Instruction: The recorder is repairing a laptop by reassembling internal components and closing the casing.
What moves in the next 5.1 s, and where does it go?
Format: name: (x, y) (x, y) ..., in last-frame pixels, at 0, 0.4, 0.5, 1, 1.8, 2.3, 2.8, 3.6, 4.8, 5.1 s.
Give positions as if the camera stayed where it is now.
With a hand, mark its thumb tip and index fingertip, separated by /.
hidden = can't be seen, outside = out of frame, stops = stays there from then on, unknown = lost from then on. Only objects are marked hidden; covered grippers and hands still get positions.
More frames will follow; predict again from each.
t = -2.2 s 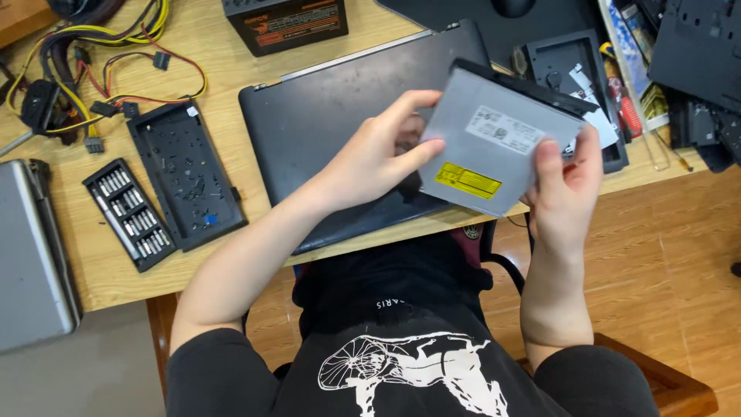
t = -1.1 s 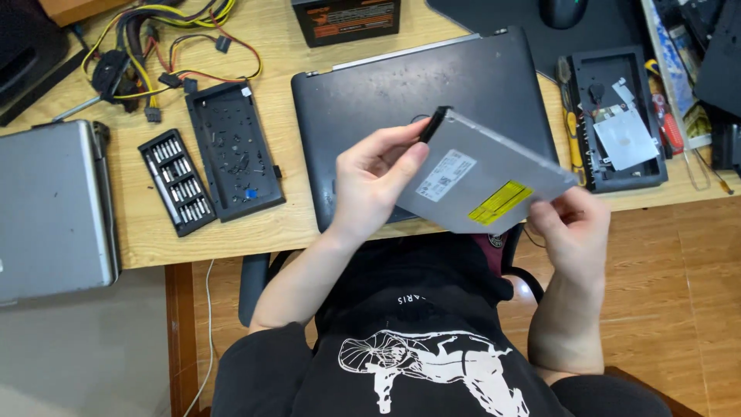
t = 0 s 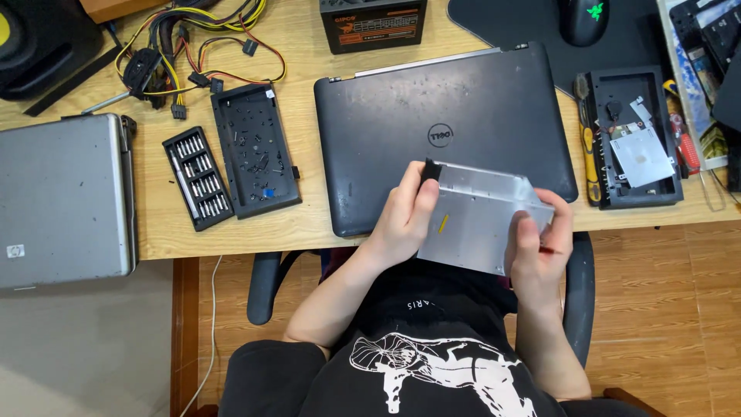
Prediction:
silver laptop optical drive: (480, 218) (478, 233) (481, 241) (468, 242) (472, 226) (522, 217) (457, 195) (486, 253) (475, 265) (475, 267)
thin red-handled tool: hidden (546, 280) (540, 285) (518, 301) (520, 286) (566, 287) hidden hidden hidden hidden
left hand: (429, 179)/(438, 172) (428, 210)/(427, 204) (433, 226)/(431, 212) (387, 211)/(448, 215) (395, 194)/(423, 174) (437, 207)/(444, 184) (380, 166)/(392, 163) (402, 207)/(419, 199) (388, 215)/(404, 208) (392, 218)/(407, 213)
right hand: (519, 221)/(535, 196) (515, 256)/(542, 236) (513, 269)/(544, 244) (489, 268)/(524, 255) (494, 254)/(528, 244) (564, 249)/(592, 232) (479, 239)/(488, 231) (503, 245)/(530, 232) (497, 253)/(529, 245) (495, 258)/(527, 247)

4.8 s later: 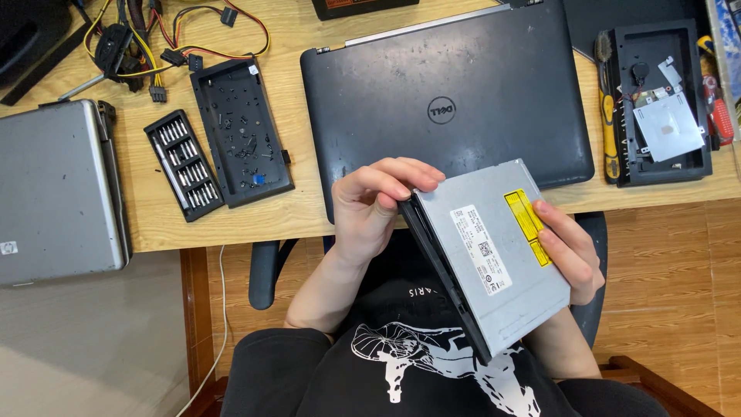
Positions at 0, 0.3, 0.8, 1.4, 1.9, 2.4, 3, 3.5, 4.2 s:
silver laptop optical drive: (486, 257) (487, 259) (484, 229) (494, 214) (439, 188) (504, 178) outside hidden hidden
left hand: (390, 206)/(407, 196) (394, 210)/(411, 202) (405, 158)/(424, 142) (415, 160)/(429, 131) (397, 176)/(389, 118) (449, 202)/(427, 115) (492, 195)/(512, 154) (467, 202)/(484, 166) (440, 201)/(463, 175)
right hand: (509, 240)/(546, 231) (508, 246)/(543, 234) (506, 237)/(539, 226) (518, 225)/(532, 214) (508, 232)/(510, 194) (561, 192)/(543, 201) outside outside (480, 202)/(473, 142)

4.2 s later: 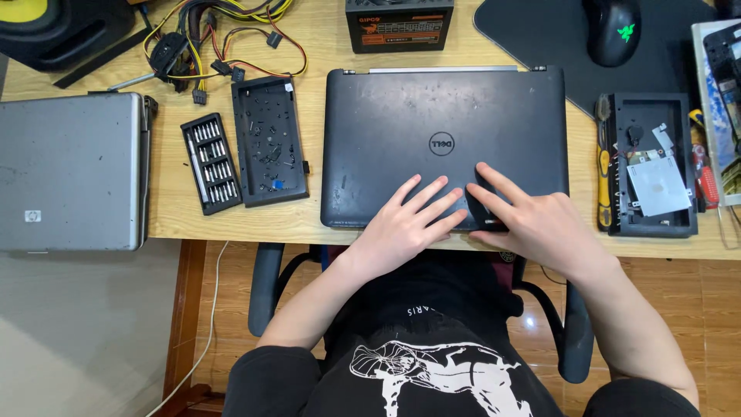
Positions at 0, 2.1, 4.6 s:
black Dell laptop: (443, 146) (457, 162) (455, 158)
left hand: (439, 232)/(462, 210) (463, 245)/(466, 225) (513, 295)/(535, 286)

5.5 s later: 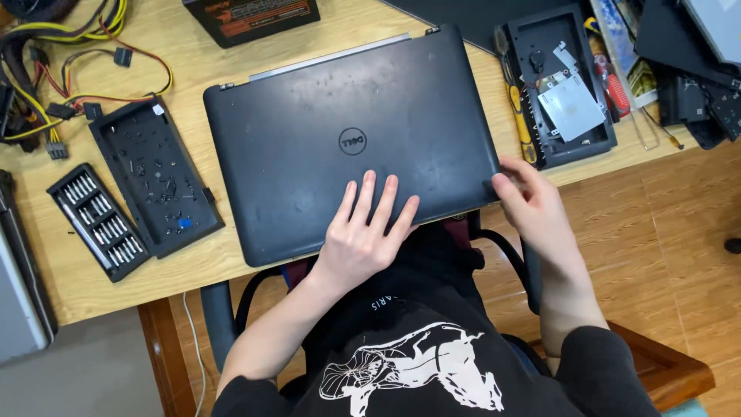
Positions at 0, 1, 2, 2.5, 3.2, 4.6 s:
black Dell laptop: (353, 144) (380, 99) (301, 130) (374, 165) (369, 151) (363, 151)
thin red-handled tool: hidden (553, 211) hidden hidden hidden (398, 230)
left hand: (411, 223)/(413, 195) (346, 222)/(309, 145) (293, 217)/(272, 188) (361, 254)/(376, 240) (374, 258)/(408, 268) (359, 234)/(363, 230)
right hand: (497, 177)/(496, 160) (525, 205)/(497, 165) (431, 175)/(443, 139) (476, 159)/(491, 125) (494, 136)/(495, 115) (421, 234)/(412, 221)

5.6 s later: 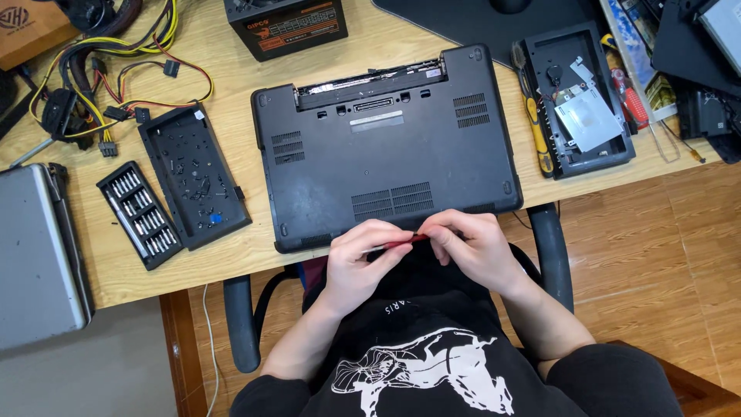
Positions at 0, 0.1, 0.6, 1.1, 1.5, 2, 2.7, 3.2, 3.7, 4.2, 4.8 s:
thin red-handled tool: (401, 242) (401, 243) (308, 207) (185, 149) (193, 167) (231, 177) (415, 218) (418, 217) (276, 181) (187, 166) (160, 181)
black tray of screws: (195, 176) (195, 176) (195, 176) (195, 176) (195, 176) (197, 175) (210, 172) (210, 172) (210, 172) (205, 171) (216, 173)
left hand: (408, 249)/(408, 233) (405, 248)/(402, 237) (315, 208)/(324, 193) (195, 152)/(188, 138) (202, 177)/(203, 166) (242, 183)/(231, 174) (376, 228)/(381, 214) (387, 227)/(388, 213) (294, 200)/(292, 183) (187, 167)/(183, 169) (168, 181)/(161, 179)
right hand: (431, 231)/(424, 232) (424, 248)/(422, 227) (445, 220)/(435, 219) (476, 191)/(471, 196) (475, 187)/(470, 193) (468, 195)/(462, 200) (442, 219)/(443, 208) (448, 218)/(450, 211) (434, 213)/(427, 207) (424, 214)/(417, 210) (429, 203)/(425, 205)

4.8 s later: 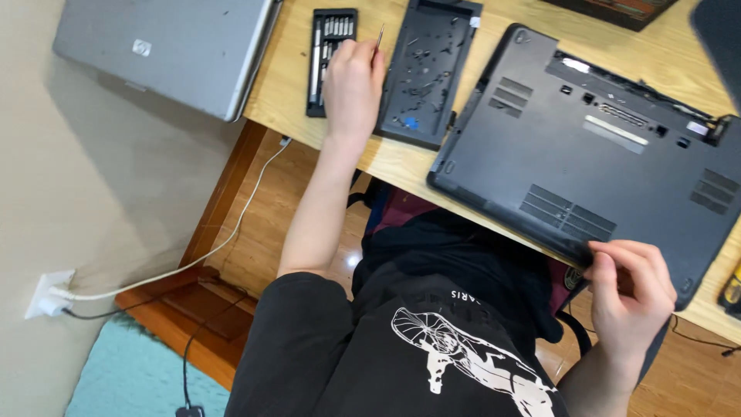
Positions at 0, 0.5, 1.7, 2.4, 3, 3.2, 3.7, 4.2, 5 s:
thin red-handled tool: (377, 46) (380, 77) stops
silver precision screwdriver handle: (316, 64) hidden (541, 243) (596, 258) (621, 269) (644, 269) (630, 259) (624, 256) (618, 253)
black screwdriver bit holder: (331, 63) (340, 69) (343, 84) (343, 84) (343, 84) (343, 84) (343, 84) (343, 84) (336, 71)
small screwdriver bit: hidden hidden hidden (576, 239) (546, 197) (499, 120) (337, 90) hidden hidden
left hand: (380, 52)/(374, 45) (323, 31)/(321, 23) (543, 206)/(535, 200) (569, 239)/(579, 232) (538, 192)/(541, 190) (475, 137)/(484, 122) (333, 87)/(329, 83) (348, 55)/(343, 52) (335, 106)/(333, 87)
right hand: (601, 251)/(595, 250) (600, 250)/(593, 251) (554, 269)/(556, 244) (618, 267)/(609, 257) (628, 278)/(629, 271) (654, 278)/(648, 278) (640, 265)/(636, 265) (637, 262)/(632, 258) (633, 258)/(626, 254)

